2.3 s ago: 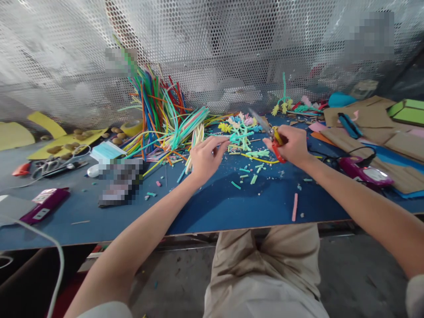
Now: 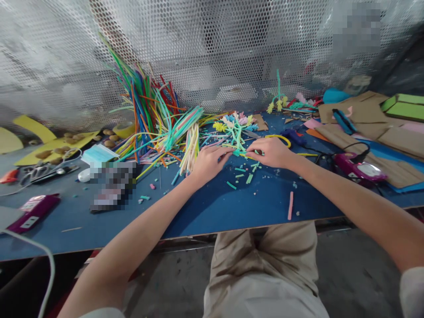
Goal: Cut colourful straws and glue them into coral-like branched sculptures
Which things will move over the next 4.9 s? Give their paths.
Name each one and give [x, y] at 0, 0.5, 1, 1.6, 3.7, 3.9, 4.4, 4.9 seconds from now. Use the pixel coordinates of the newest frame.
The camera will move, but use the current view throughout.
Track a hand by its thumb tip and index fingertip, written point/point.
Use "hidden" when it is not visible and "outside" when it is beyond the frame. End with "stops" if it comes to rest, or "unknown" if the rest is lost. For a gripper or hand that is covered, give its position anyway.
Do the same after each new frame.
dark blue hot glue gun: [294, 137] [294, 137] [294, 137] [294, 137] [326, 87] [303, 97] [277, 117] [276, 118]
right hand: [246, 155]/[248, 156] [247, 155]/[246, 156] [247, 155]/[247, 155] [242, 155]/[242, 153] [316, 95]/[314, 96] [295, 102]/[299, 105] [273, 120]/[264, 127] [268, 124]/[265, 122]

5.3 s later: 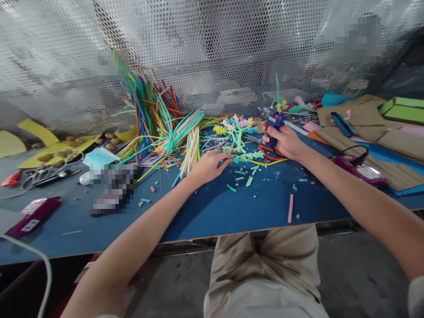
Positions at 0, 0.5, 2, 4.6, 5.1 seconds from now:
right hand: [266, 129]/[264, 126] [267, 128]/[264, 124] [244, 157]/[246, 156] [265, 123]/[263, 121] unknown

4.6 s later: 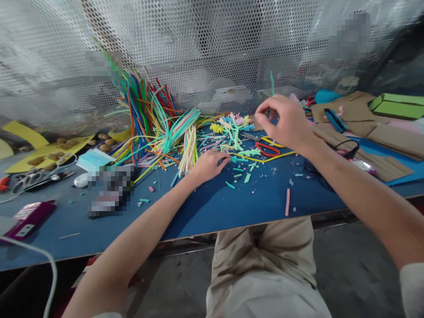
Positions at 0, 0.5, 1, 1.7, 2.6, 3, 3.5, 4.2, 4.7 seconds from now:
dark blue hot glue gun: hidden hidden hidden [271, 149] [267, 154] [267, 154] [267, 154] [280, 127] [285, 131]
green branched straw sculpture: [237, 158] [237, 158] [237, 156] [237, 159] [237, 159] [237, 159] [238, 159] [233, 151] [232, 150]
left hand: [229, 160]/[230, 160] [229, 160]/[230, 158] [230, 160]/[233, 156] [230, 161]/[231, 161] [232, 162]/[232, 161] [232, 161]/[232, 161] [232, 161]/[232, 161] [225, 155]/[225, 156] [224, 153]/[224, 153]

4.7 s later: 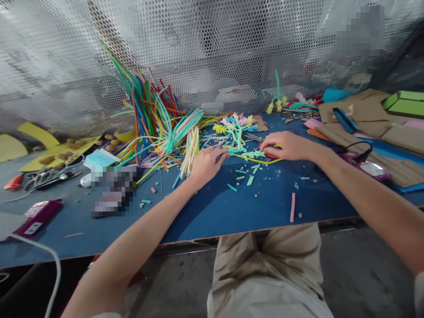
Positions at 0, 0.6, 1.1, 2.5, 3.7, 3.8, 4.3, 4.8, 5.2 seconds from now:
dark blue hot glue gun: [291, 132] [300, 139] stops
left hand: [227, 155]/[227, 154] [227, 155]/[228, 153] [228, 155]/[229, 154] [230, 158]/[230, 157] [236, 161]/[235, 159] stops
right hand: [265, 150]/[262, 152] [242, 175]/[242, 175] [241, 171]/[244, 171] [248, 157]/[247, 158] stops

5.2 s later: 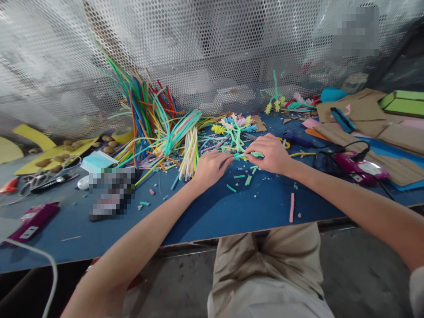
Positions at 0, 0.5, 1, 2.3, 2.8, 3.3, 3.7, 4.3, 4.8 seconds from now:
scissors with red and yellow handles: [272, 142] [272, 142] [266, 143] [266, 143] [259, 153] [258, 154] [259, 153] [257, 136] [260, 140]
left hand: [233, 160]/[232, 159] [230, 157]/[230, 159] [229, 156]/[228, 160] [224, 158]/[226, 157] [227, 162]/[229, 161] [228, 164]/[231, 162] [229, 164]/[232, 163] [227, 155]/[227, 153] [229, 157]/[228, 155]
right hand: [246, 155]/[247, 157] [267, 129]/[264, 136] [268, 144]/[267, 137] [261, 156]/[272, 140] [258, 163]/[266, 149] [257, 164]/[269, 151] [259, 158]/[272, 152] [256, 144]/[265, 137] [247, 155]/[244, 148]

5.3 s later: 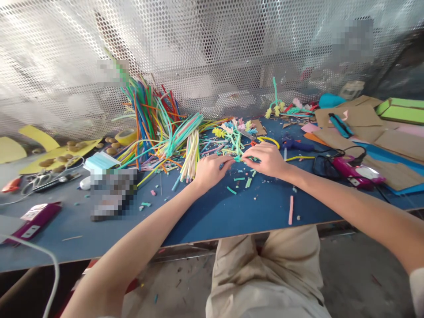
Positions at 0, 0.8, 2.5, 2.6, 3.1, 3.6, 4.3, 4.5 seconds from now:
dark blue hot glue gun: [297, 145] [297, 145] [294, 129] [299, 118] [271, 141] [268, 149] [265, 152] [265, 153]
right hand: [244, 160]/[243, 162] [247, 157]/[248, 158] [292, 132]/[298, 130] [293, 126]/[298, 127] [271, 148]/[274, 155] [264, 159]/[275, 162] stops

